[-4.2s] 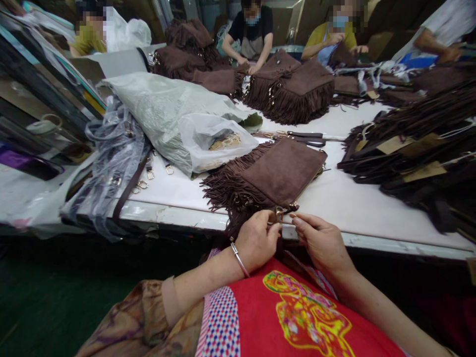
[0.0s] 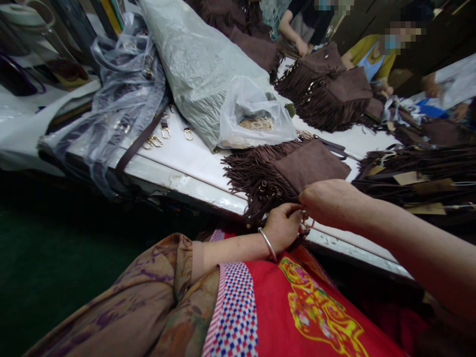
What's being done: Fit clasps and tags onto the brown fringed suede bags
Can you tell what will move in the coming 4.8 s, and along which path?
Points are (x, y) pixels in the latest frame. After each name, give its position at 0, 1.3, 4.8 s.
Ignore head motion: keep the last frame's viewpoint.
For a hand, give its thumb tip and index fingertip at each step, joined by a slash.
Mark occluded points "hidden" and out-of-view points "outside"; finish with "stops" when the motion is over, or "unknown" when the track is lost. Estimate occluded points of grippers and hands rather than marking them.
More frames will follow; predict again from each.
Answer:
brown fringed suede bag: (296, 174) (324, 175) hidden
left hand: (302, 212)/(308, 210) (317, 217)/(308, 218) (346, 161)/(330, 169)
right hand: (310, 207)/(311, 212) (326, 234)/(313, 240) (359, 155)/(361, 150)

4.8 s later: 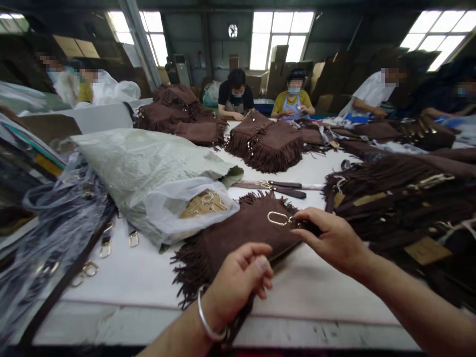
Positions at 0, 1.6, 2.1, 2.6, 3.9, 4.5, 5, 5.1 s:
brown fringed suede bag: (242, 233) (242, 233) (242, 233) (254, 255) (238, 253) (241, 249) (240, 251) (236, 254)
brown wrist strap with gold clasp: (299, 223) hidden hidden (302, 339) (253, 276) (258, 271) (250, 266) (256, 266)

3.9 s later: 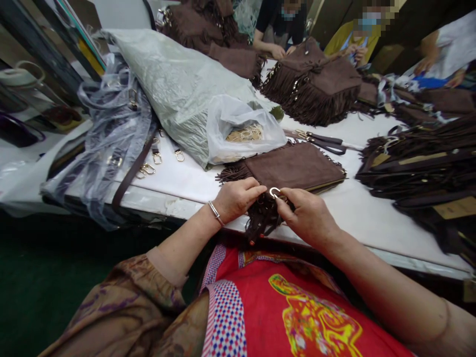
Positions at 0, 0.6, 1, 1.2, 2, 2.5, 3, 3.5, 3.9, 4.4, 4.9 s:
brown fringed suede bag: (289, 171) (289, 168) (290, 168) (289, 168) (298, 173) (298, 166) (306, 161) (302, 174) stops
brown wrist strap with gold clasp: (285, 199) (294, 194) (287, 190) (293, 190) (293, 237) (293, 237) (293, 237) (293, 237) (293, 237) (293, 237) (298, 237)
kraft paper tag with string: hidden hidden hidden hidden hidden hidden hidden (257, 134) (255, 128) (260, 97) (328, 257)
left hand: (260, 196)/(266, 189) (263, 189)/(267, 180) (265, 186)/(271, 187) (278, 192)/(283, 191) (284, 226)/(286, 231) (315, 212)/(329, 195) (333, 196)/(339, 186) (255, 136)/(250, 137) (252, 127)/(250, 132) (257, 98)/(254, 109) (327, 258)/(330, 264)
right hand: (279, 200)/(277, 200) (288, 198)/(284, 195) (283, 192)/(283, 196) (290, 193)/(291, 195) (336, 213)/(329, 212) (340, 183)/(341, 194) (328, 122)/(322, 125) (343, 184)/(341, 178) (355, 221)/(349, 214) (356, 247)/(351, 238) (334, 258)/(321, 253)

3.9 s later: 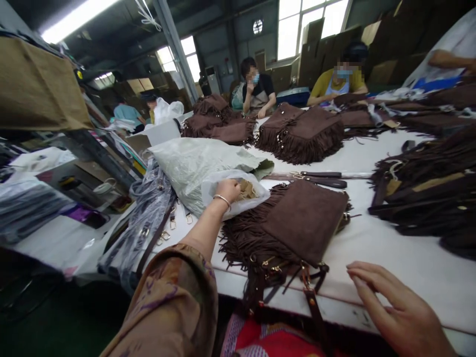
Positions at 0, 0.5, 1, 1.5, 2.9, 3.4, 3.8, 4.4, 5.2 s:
brown wrist strap with gold clasp: (313, 305) (313, 305) (314, 306) (321, 317) (305, 266) (305, 275) stops
kraft paper tag with string: (244, 187) (228, 178) (323, 343) (325, 347) (323, 282) (316, 276) (310, 275) (312, 277) (311, 271)
left hand: (240, 187)/(241, 191) (225, 180)/(227, 185) (316, 345)/(324, 356) (316, 313)/(320, 323) (310, 280)/(315, 286) (314, 293)/(318, 288) (312, 295)/(314, 285) (312, 298)/(315, 287) (309, 296)/(314, 292)
right hand: (356, 286)/(349, 275) (362, 328)/(352, 313) (333, 345)/(319, 335) (327, 325)/(315, 314) (335, 296)/(332, 297) (323, 283)/(325, 291) (318, 281)/(321, 288) (319, 279)/(325, 286) (316, 274)/(320, 278)

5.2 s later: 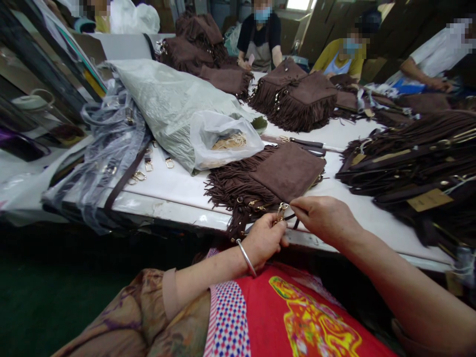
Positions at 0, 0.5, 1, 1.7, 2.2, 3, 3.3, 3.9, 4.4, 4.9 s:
brown wrist strap with gold clasp: (278, 218) hidden hidden (282, 212) (282, 216) (286, 240) (289, 245) (281, 241) (266, 241) (266, 246)
kraft paper tag with string: (290, 206) (293, 222) (295, 216) (292, 212) (289, 214) (287, 216) (290, 215) (294, 213) (309, 239) (285, 236)
left hand: (285, 223)/(288, 221) (291, 226)/(292, 221) (282, 212)/(286, 216) (284, 218)/(284, 224) (283, 224)/(277, 229) (282, 217)/(286, 215) (283, 211)/(281, 210) (276, 209)/(277, 214) (270, 207)/(268, 210) (278, 226)/(275, 233)
right hand: (295, 207)/(295, 212) (297, 223)/(294, 230) (305, 214)/(301, 219) (299, 213)/(301, 219) (294, 214)/(299, 222) (292, 213)/(283, 209) (292, 211)/(286, 207) (292, 213)/(285, 204) (297, 225)/(293, 218) (281, 226)/(273, 225)

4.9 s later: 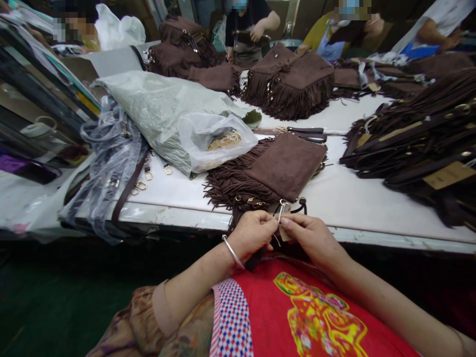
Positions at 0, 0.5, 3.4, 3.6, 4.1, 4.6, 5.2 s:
brown wrist strap with gold clasp: hidden hidden hidden hidden (310, 197) (321, 219) (302, 122)
left hand: (277, 222)/(275, 229) (278, 214)/(272, 220) (240, 210)/(241, 206) (248, 209)/(246, 214) (270, 213)/(272, 224) (278, 203)/(273, 216) (275, 204)/(268, 222)

